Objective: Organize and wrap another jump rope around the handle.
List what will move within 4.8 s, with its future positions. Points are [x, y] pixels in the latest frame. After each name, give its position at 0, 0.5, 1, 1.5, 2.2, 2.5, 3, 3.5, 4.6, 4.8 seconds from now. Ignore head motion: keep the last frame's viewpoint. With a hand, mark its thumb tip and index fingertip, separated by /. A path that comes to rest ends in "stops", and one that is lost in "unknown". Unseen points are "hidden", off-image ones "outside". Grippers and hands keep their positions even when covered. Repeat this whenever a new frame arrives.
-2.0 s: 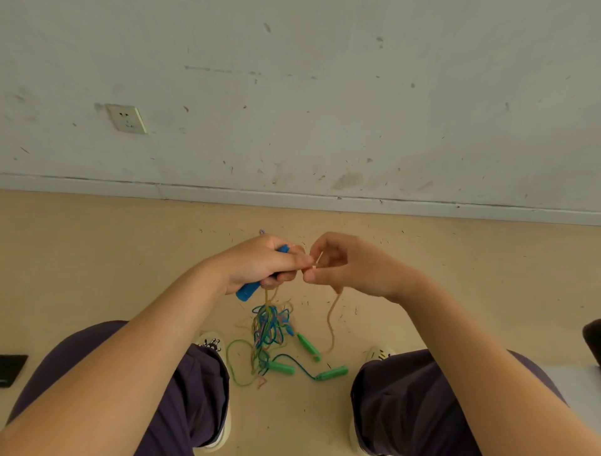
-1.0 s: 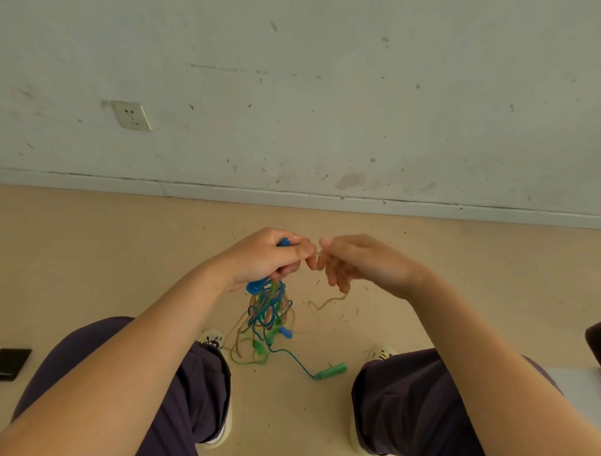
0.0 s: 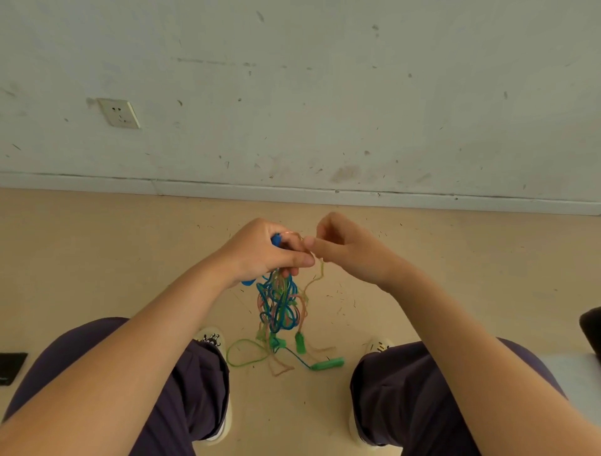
tan jump rope with blue handles: [270, 248] [277, 258] [273, 250] [266, 249] [261, 248] [275, 253] [245, 249] [259, 249] [265, 251] [262, 238]
tangle of green-handled jump ropes: [280, 310] [284, 308] [279, 303] [290, 295] [302, 286] [300, 286] [283, 268] [288, 275] [295, 280] [294, 278]
left hand: [312, 264]/[304, 262] [304, 274]/[300, 271] [309, 274]/[298, 264] [285, 270]/[289, 260] [297, 252]/[284, 247] [301, 278]/[298, 252] [289, 227]/[271, 233] [299, 240]/[280, 243] [302, 249]/[276, 247] [289, 241]/[268, 249]
right hand: [303, 240]/[315, 245] [315, 235]/[315, 241] [325, 241]/[318, 250] [324, 248]/[326, 250] [311, 254]/[317, 254] [322, 243]/[321, 246] [310, 238]/[314, 245] [307, 253]/[319, 254] stops

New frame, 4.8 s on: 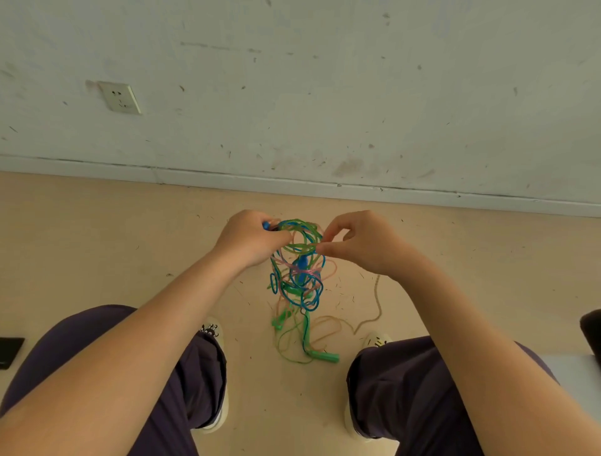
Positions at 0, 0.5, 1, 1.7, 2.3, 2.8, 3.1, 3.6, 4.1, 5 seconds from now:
tan jump rope with blue handles: [265, 229] [261, 251] [264, 253] [261, 252] [263, 251] [292, 251] [297, 258] [294, 253] [287, 201] [301, 254]
tangle of green-handled jump ropes: [300, 271] [302, 273] [298, 269] [291, 267] [294, 266] [301, 318] stops
left hand: [292, 233]/[270, 241] [302, 239]/[286, 247] [302, 237]/[285, 234] [301, 241]/[292, 232] [308, 243]/[296, 235] [287, 215]/[285, 232] [322, 213]/[332, 236] [312, 262]/[309, 261] [296, 203]/[298, 217] [315, 261]/[308, 275]
right hand: [314, 245]/[325, 244] [324, 220]/[336, 226] [320, 241]/[330, 242] [315, 249]/[317, 250] [318, 232]/[328, 230] [339, 217]/[342, 225] [316, 220]/[323, 227] [322, 231]/[323, 235] [345, 189]/[349, 223] [361, 198]/[343, 199]

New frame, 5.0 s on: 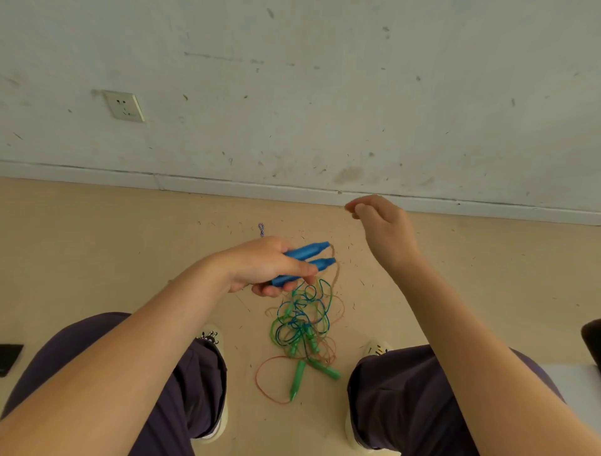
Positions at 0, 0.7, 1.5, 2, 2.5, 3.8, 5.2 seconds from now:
tan jump rope with blue handles: [302, 262] [311, 255] [311, 275] [313, 261] [312, 250] [316, 251] [301, 209]
left hand: [317, 269]/[310, 283] [321, 264]/[311, 277] [310, 292]/[305, 290] [323, 249]/[317, 280] [320, 235]/[312, 262] [310, 231]/[316, 258] [288, 206]/[295, 217]
right hand: [362, 207]/[344, 208] [322, 216]/[328, 235] [315, 256]/[308, 254] [316, 237]/[318, 237] [306, 259]/[304, 235] [305, 257]/[307, 234] [334, 218]/[333, 237]

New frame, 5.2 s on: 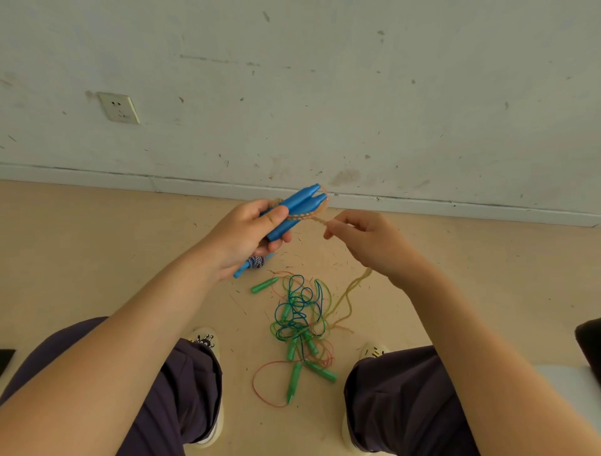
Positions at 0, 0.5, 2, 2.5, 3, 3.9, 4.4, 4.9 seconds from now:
tan jump rope with blue handles: [296, 212] [300, 253] [291, 208] [310, 264] [309, 250] [299, 215] [292, 216] [310, 272]
left hand: [283, 209]/[290, 220] [296, 251]/[294, 260] [284, 210]/[287, 215] [304, 260]/[303, 268] [307, 248]/[311, 250] [299, 218]/[290, 237] [294, 220]/[278, 242] [308, 272]/[290, 283]
right hand: [329, 221]/[328, 239] [314, 249]/[320, 253] [306, 234]/[300, 257] [311, 245]/[319, 248] [307, 231]/[316, 235] [313, 214]/[290, 246] [305, 248]/[318, 265] [305, 253]/[316, 249]

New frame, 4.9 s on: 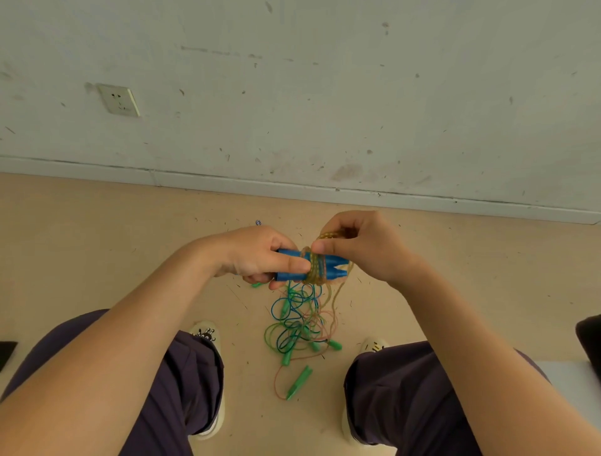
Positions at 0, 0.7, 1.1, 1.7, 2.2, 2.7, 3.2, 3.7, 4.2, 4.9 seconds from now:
tan jump rope with blue handles: [314, 266] [313, 219] [304, 210] [314, 264] [317, 228] [302, 190] [289, 195] [315, 259] [313, 215] [308, 218]
left hand: [312, 267]/[294, 277] [307, 216]/[307, 234] [298, 209]/[295, 226] [316, 257]/[295, 273] [306, 221]/[307, 245] [289, 187]/[299, 212] [280, 193]/[278, 215] [313, 253]/[292, 263] [306, 207]/[301, 232] [302, 213]/[287, 233]
right hand: [309, 248]/[319, 244] [320, 211]/[315, 216] [320, 223]/[332, 245] [317, 242]/[332, 231] [322, 212]/[326, 217] [323, 210]/[315, 224] [305, 229]/[312, 247] [313, 234]/[328, 242] [337, 197]/[320, 214] [303, 243]/[330, 249]

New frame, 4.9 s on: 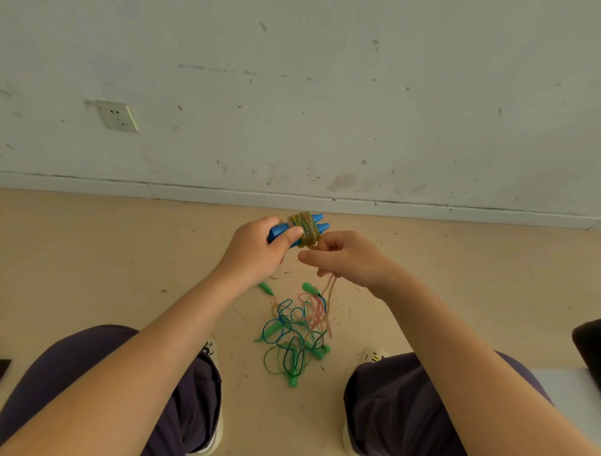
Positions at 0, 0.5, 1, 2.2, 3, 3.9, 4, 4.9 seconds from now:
tan jump rope with blue handles: [302, 230] [299, 270] [306, 275] [278, 250] [257, 231] [266, 237] [266, 238] [261, 232]
left hand: [296, 226]/[283, 245] [301, 261]/[289, 272] [311, 265]/[291, 279] [304, 230]/[297, 249] [274, 210]/[266, 227] [286, 215]/[283, 233] [285, 216]/[282, 233] [281, 205]/[276, 230]
right hand: [298, 255]/[325, 261] [300, 276]/[316, 268] [297, 265]/[327, 252] [295, 280]/[307, 250] [329, 244]/[341, 251] [303, 269]/[320, 253] [303, 276]/[318, 258] [325, 227]/[336, 252]

